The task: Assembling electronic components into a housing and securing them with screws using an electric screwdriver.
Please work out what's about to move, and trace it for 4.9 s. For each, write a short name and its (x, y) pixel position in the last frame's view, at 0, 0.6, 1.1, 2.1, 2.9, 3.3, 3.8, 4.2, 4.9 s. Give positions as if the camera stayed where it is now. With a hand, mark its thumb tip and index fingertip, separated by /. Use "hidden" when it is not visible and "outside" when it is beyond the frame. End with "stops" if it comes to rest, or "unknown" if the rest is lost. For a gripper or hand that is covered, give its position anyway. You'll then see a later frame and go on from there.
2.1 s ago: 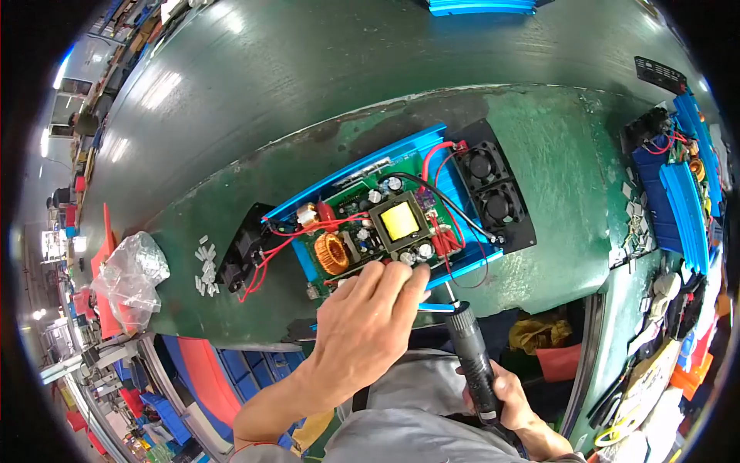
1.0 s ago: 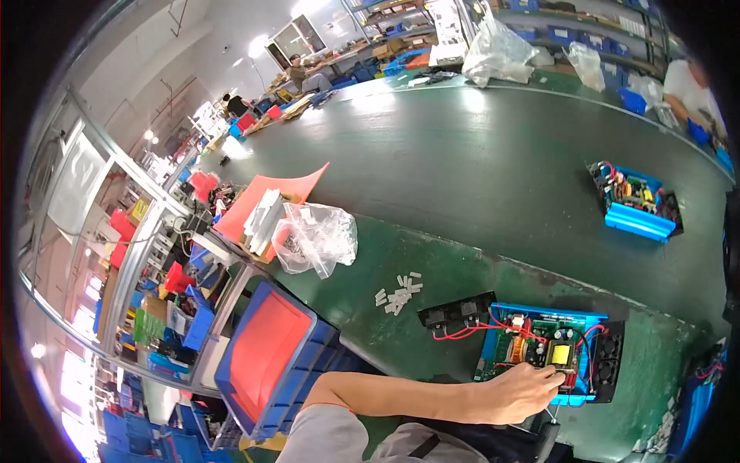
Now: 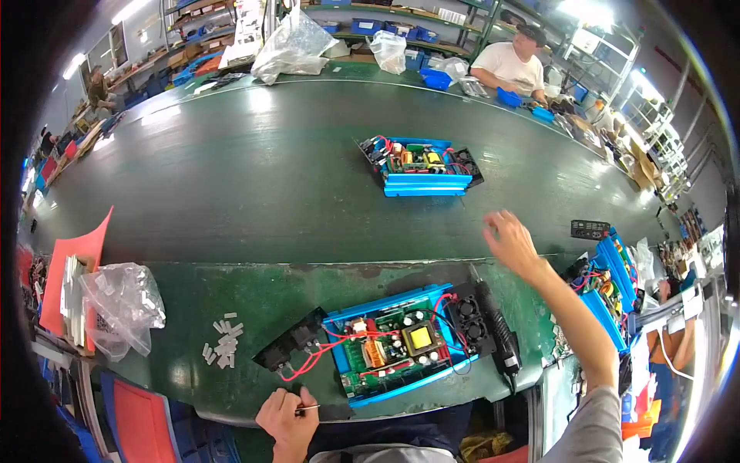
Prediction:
metal tweezers: (305, 407) (308, 411) (299, 410) (237, 324) (307, 382) (358, 414) (364, 395) (363, 397) (356, 377)
blue inverter housing with circuit board: (422, 167) (414, 177) (496, 240) (520, 288) stops
small gray metal plate: hidden hidden hidden hidden hidden (401, 417) (411, 399) (397, 405) hidden
left hand: (299, 392)/(292, 411) (298, 394)/(292, 415) (290, 390)/(287, 412) (243, 327)/(235, 319) (347, 400)/(335, 389) (335, 398)/(366, 409) (373, 398)/(360, 381) (372, 397)/(366, 398) (347, 380)/(339, 375)
right hand: (484, 233)/(486, 222) (445, 203)/(452, 192) (503, 272)/(515, 261) (445, 376)/(445, 360) (403, 426)/(407, 406) (405, 426)/(408, 416) (417, 401)/(414, 388) (418, 406)/(413, 396) (486, 368)/(509, 344)

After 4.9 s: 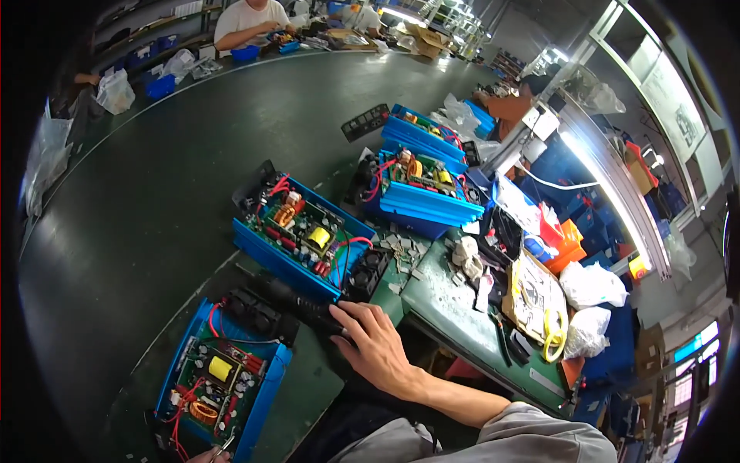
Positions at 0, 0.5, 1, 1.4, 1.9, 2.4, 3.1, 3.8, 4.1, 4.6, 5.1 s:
black electric screwdriver: (306, 308) (352, 371) (330, 442) (318, 456) (316, 456) (328, 456) (332, 455) (332, 457) (333, 458) (358, 422) (342, 432)
metal tweezers: (222, 449) outside (198, 460) (197, 457) (196, 457) (229, 458) outside (265, 455) outside outside outside
left hand: (215, 460)/(211, 456) (212, 462)/(208, 460) (205, 452)/(196, 448) (203, 450)/(193, 445) (205, 448)/(193, 444) (232, 454)/(225, 452) (237, 454)/(228, 452) (255, 457)/(238, 437) (251, 459)/(238, 440) outside outside/(134, 460)
right hand: (335, 341)/(332, 308) (385, 412)/(384, 379) outside/(349, 436) outside/(334, 447) (348, 439)/(333, 461) (359, 440)/outside outside (366, 449)/outside (358, 445)/outside (385, 413)/(368, 424) (375, 430)/(360, 439)

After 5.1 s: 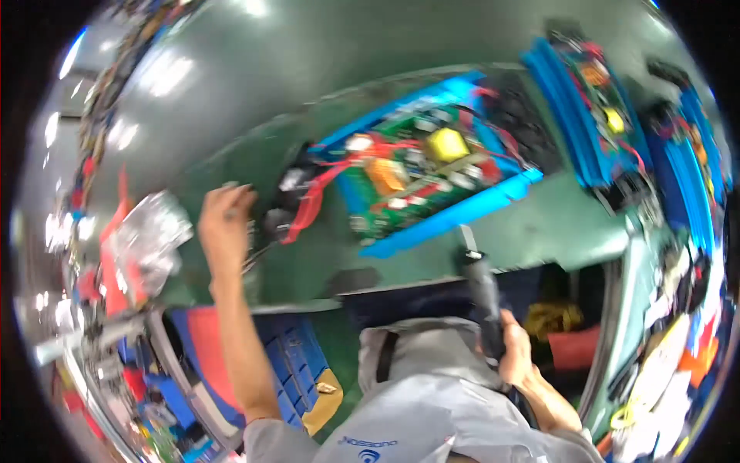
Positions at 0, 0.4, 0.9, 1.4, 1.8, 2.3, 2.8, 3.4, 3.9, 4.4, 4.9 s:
black electric screwdriver: (486, 303) (472, 294) (468, 291) (476, 306) (490, 308) (493, 311) (489, 311) (487, 311) (492, 310) stops
left hand: (242, 201)/(238, 188) (217, 166)/(220, 154) (423, 184)/(426, 171) (428, 195)/(428, 191) (437, 209)/(445, 200) (429, 238)/(448, 214) (453, 227)/(447, 202) (445, 235)/(445, 206) (443, 236)/(441, 204) (443, 234)/(442, 206) (446, 239)/(451, 208)
right hand: (510, 329)/(480, 322) (498, 323)/(482, 305) (495, 319)/(477, 306) (511, 305)/(462, 321) (529, 302)/(467, 328) (530, 322)/(481, 326) (534, 309)/(472, 329) (494, 352)/(484, 332) (517, 301)/(469, 346) (506, 304)/(480, 341) (525, 305)/(463, 339)

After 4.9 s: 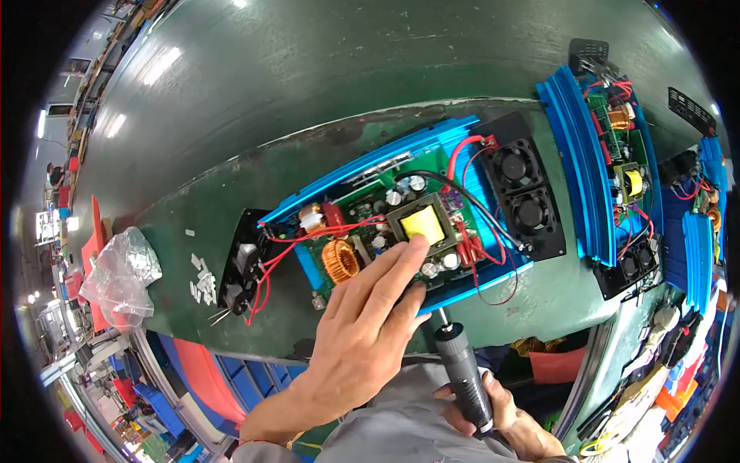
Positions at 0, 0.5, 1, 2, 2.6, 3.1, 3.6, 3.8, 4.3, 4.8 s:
black electric screwdriver: (464, 373) (497, 352) (457, 350) (434, 368) (431, 369) (434, 378) (435, 373) (437, 376) (440, 374) (482, 375)
blue inverter housing with circuit board: (393, 228) (393, 228) (393, 228) (393, 228) (393, 228) (393, 228) (393, 228) (393, 228) (351, 33) (282, 29)
blue inverter housing with circuit board: (604, 162) (604, 162) (604, 162) (604, 162) (604, 162) (604, 162) (604, 162) (604, 162) (604, 162) (577, 167)
left hand: (406, 322)/(413, 294) (232, 287)/(220, 267) (178, 236)/(179, 233) (350, 285)/(351, 270) (351, 275)/(360, 269) (355, 293)/(371, 285) (374, 329)/(380, 297) (374, 331)/(380, 298) (395, 92)/(380, 69) (540, 161)/(510, 174)
right hand: (492, 370)/(427, 394) (515, 359)/(491, 350) (479, 365)/(453, 357) (461, 389)/(438, 367) (450, 388)/(437, 366) (467, 370)/(411, 383) (473, 384)/(423, 381) (466, 379)/(411, 392) (469, 388)/(440, 386) (504, 399)/(470, 376)

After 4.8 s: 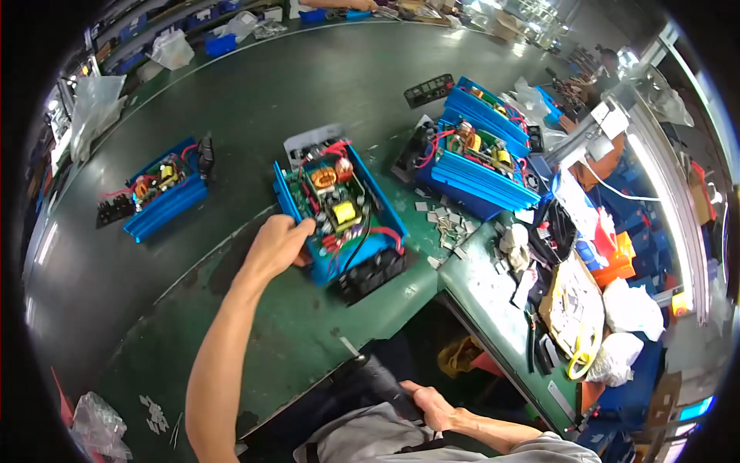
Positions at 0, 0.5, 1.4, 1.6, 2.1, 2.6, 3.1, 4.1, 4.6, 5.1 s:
black electric screwdriver: (385, 385) (401, 263) (376, 222) stops
metal tweezers: (176, 431) (176, 431) (176, 431) (176, 431) (176, 431) (176, 431) (176, 431) (182, 417) (176, 423) (192, 420)
blue inverter housing with circuit board: (338, 211) (260, 304) (261, 321) (258, 320) (245, 322) (250, 313) stops
left hand: (310, 225)/(303, 245) (210, 302)/(211, 284) (220, 384)/(187, 374) (225, 378)/(195, 371) (230, 376)/(199, 380) (226, 365)/(190, 358) (190, 409)/(174, 402) (187, 418)/(188, 411) (177, 421)/(182, 414) (199, 414)/(193, 401)
right hand: (416, 390)/(390, 396) (400, 305)/(407, 278) (373, 264)/(373, 243) (378, 249)/(377, 233) (223, 337)/(193, 315) (249, 318)/(235, 321) (244, 324)/(230, 319) (164, 389)/(160, 385) outside (313, 421)/(292, 423)

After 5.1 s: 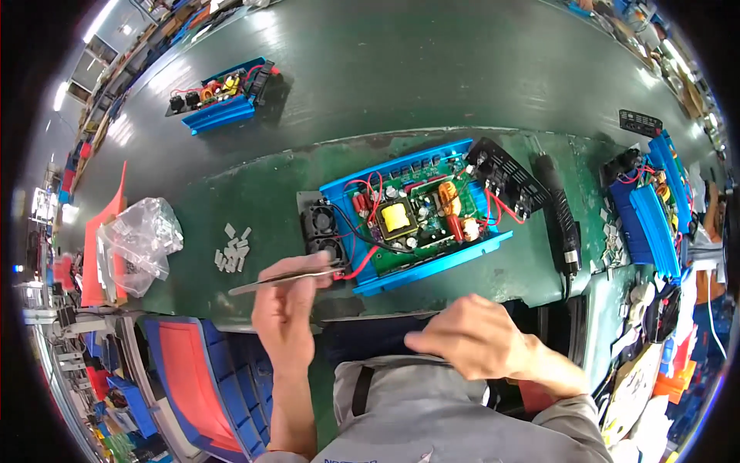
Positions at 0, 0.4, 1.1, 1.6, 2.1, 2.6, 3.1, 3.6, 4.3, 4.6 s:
black electric screwdriver: (560, 214) (560, 214) (560, 214) (473, 332) (444, 334) (444, 329) (462, 337) (466, 336) (460, 337) (458, 338)
metal tweezers: (283, 279) (385, 269) (361, 261) (376, 251) (371, 255) (373, 254) (387, 270) (386, 279) (400, 283) (405, 284)
small gray metal plate: hidden (453, 278) (410, 252) hidden hidden hidden hidden (429, 248) hidden hidden
left hand: (298, 277)/(299, 259) (404, 281)/(395, 259) (376, 260)/(373, 253) (394, 249)/(391, 239) (390, 250)/(386, 238) (390, 249)/(386, 237) (402, 264)/(403, 257) (404, 270)/(401, 259) (358, 266)/(361, 263) (407, 301)/(395, 265)
right hand: (431, 344)/(418, 335) (458, 282)/(458, 268) (560, 248)/(581, 228) (464, 387)/(469, 354) (446, 386)/(449, 347) (445, 379)/(449, 340) (488, 337)/(436, 364) (495, 339)/(442, 380) (479, 366)/(442, 377) (475, 368)/(441, 376)

